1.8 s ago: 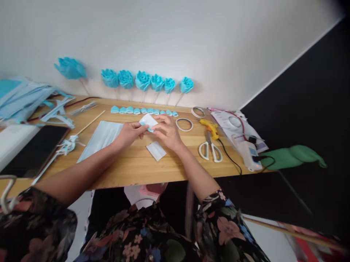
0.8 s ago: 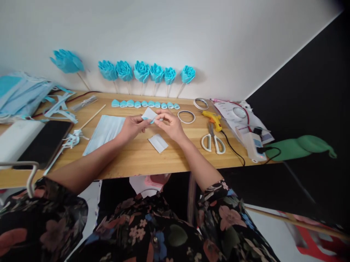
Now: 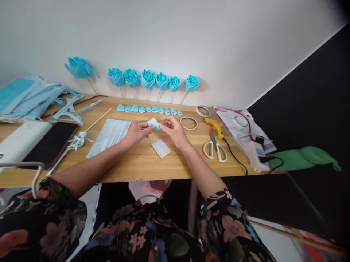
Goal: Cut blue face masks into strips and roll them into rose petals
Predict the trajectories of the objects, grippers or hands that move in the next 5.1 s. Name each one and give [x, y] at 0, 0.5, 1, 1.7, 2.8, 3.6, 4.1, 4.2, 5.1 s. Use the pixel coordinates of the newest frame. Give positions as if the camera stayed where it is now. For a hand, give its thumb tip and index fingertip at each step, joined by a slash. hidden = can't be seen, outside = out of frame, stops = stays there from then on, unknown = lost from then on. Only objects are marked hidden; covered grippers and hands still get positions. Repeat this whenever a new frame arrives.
small folded blue mask piece: [154, 124] [156, 123] [157, 121] [158, 123] [156, 134] [156, 130] [155, 131] [154, 132] [160, 126]
right hand: [159, 126]/[160, 121] [158, 127]/[156, 116] [159, 125]/[156, 116] [155, 129]/[155, 124] [162, 130]/[158, 130] [161, 126]/[156, 124] [157, 128]/[158, 133] [156, 129]/[158, 134] [161, 121]/[163, 130]

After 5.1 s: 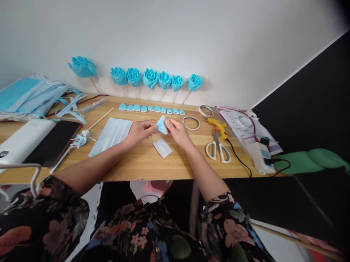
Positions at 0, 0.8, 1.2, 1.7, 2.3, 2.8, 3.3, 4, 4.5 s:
small folded blue mask piece: [162, 125] [162, 124] [161, 124] [161, 126] [159, 126] [161, 126] [162, 129] [165, 133] [166, 136]
thin white tape roll: [191, 123] [191, 123] [191, 123] [191, 123] [191, 123] [191, 123] [187, 124] [163, 118] [165, 121]
left hand: [159, 127]/[155, 132] [159, 125]/[155, 133] [161, 126]/[156, 133] [161, 126]/[156, 132] [161, 127]/[154, 132] [161, 127]/[156, 130] [163, 130]/[158, 133] [161, 135]/[162, 135] [162, 136]/[163, 137]
right hand: [164, 120]/[165, 129] [163, 122]/[166, 128] [161, 124]/[163, 127] [161, 125]/[164, 129] [159, 125]/[164, 129] [159, 125]/[163, 129] [188, 130]/[187, 129] [179, 130]/[178, 128] [180, 131]/[177, 133]

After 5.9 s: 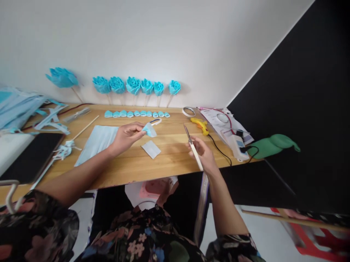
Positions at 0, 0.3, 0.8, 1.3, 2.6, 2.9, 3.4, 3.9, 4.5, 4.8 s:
small folded blue mask piece: [149, 130] [150, 131] [154, 135] [153, 134] [158, 145] [156, 143] [153, 136] [150, 130] [154, 135] [154, 136]
thin white tape roll: [154, 122] [152, 121] [154, 125] [151, 124] [156, 129] [155, 129] [155, 127] [150, 121] [154, 125] [154, 126]
white-handled scissors: [192, 147] [174, 143] [170, 139] [169, 139] [176, 135] [179, 133] [182, 127] [173, 141] [170, 136] [170, 137]
left hand: [147, 132]/[146, 135] [148, 132]/[146, 135] [150, 136]/[150, 138] [150, 135]/[149, 138] [154, 146]/[154, 147] [153, 144]/[154, 145] [150, 137]/[148, 140] [147, 132]/[146, 136] [150, 136]/[150, 139] [150, 137]/[150, 139]
right hand: [187, 150]/[190, 136] [170, 149]/[172, 135] [166, 144]/[169, 131] [166, 143]/[167, 135] [168, 136]/[173, 125] [171, 136]/[176, 124] [175, 130]/[180, 119] [165, 146]/[171, 135] [162, 140]/[167, 132] [163, 140]/[167, 134]

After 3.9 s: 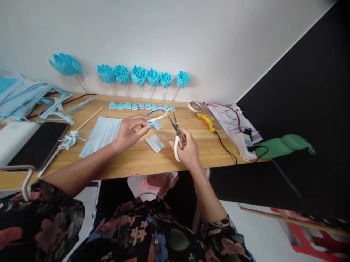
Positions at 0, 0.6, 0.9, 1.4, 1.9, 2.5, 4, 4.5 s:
small folded blue mask piece: [155, 124] [160, 130] [159, 130] [158, 129] [154, 122] stops
thin white tape roll: [156, 115] [159, 120] [160, 120] [158, 123] [161, 117] [178, 118] [179, 124] [179, 124]
white-handled scissors: [178, 136] [175, 132] [175, 132] [174, 133] [184, 145] stops
right hand: [170, 141]/[177, 130] [167, 135]/[173, 127] [168, 135]/[172, 129] [170, 136]/[173, 130] [183, 144]/[183, 142] [178, 124]/[177, 127] [178, 124]/[175, 122] [175, 140]/[172, 138]

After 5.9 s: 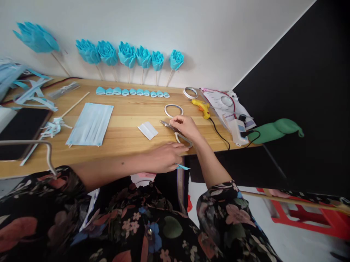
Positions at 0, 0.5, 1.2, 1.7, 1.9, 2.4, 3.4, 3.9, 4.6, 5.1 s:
small folded blue mask piece: [183, 167] [187, 164] [187, 160] [180, 157] [179, 155] [162, 138] [166, 143] [170, 139] [169, 138] [166, 126]
white-handled scissors: [177, 132] [177, 134] [181, 133] [180, 132] [180, 132] [178, 132] [180, 125] [181, 125] [179, 127] [173, 112]
left hand: [178, 164]/[176, 167] [180, 163]/[179, 163] [181, 157]/[180, 160] [176, 153]/[178, 156] [174, 152]/[173, 156] [159, 136]/[156, 139] [164, 143]/[159, 147] [170, 139]/[162, 142] [169, 140]/[159, 144] [168, 129]/[159, 132]
right hand: [170, 123]/[171, 124] [169, 123]/[170, 125] [193, 134]/[188, 130] [194, 128]/[188, 126] [194, 128]/[189, 126] [184, 130]/[185, 126] [176, 113]/[180, 117] [181, 107]/[180, 115] [180, 107]/[176, 112] [187, 109]/[177, 114]

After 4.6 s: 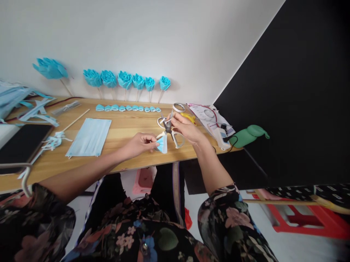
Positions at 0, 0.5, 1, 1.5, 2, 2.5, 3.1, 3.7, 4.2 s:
small folded blue mask piece: [162, 144] [159, 134] [151, 119] [144, 118] [145, 116] [146, 120] [147, 124] [142, 118] [144, 119]
white-handled scissors: [168, 131] [164, 121] [169, 139] [166, 132] stops
left hand: [162, 145]/[154, 150] [161, 136]/[153, 139] [152, 121]/[145, 126] [145, 119]/[139, 126] [141, 113]/[139, 123] [144, 116]/[141, 127] [143, 120]/[137, 129] [143, 116]/[139, 124] [145, 118]/[140, 126]
right hand: [169, 118]/[166, 122] [175, 120]/[168, 124] [178, 129]/[180, 137] [144, 117]/[144, 120] [148, 116]/[151, 121] [148, 118]/[150, 123] [148, 119]/[149, 126] [150, 126]/[145, 116] [145, 124]/[144, 126]

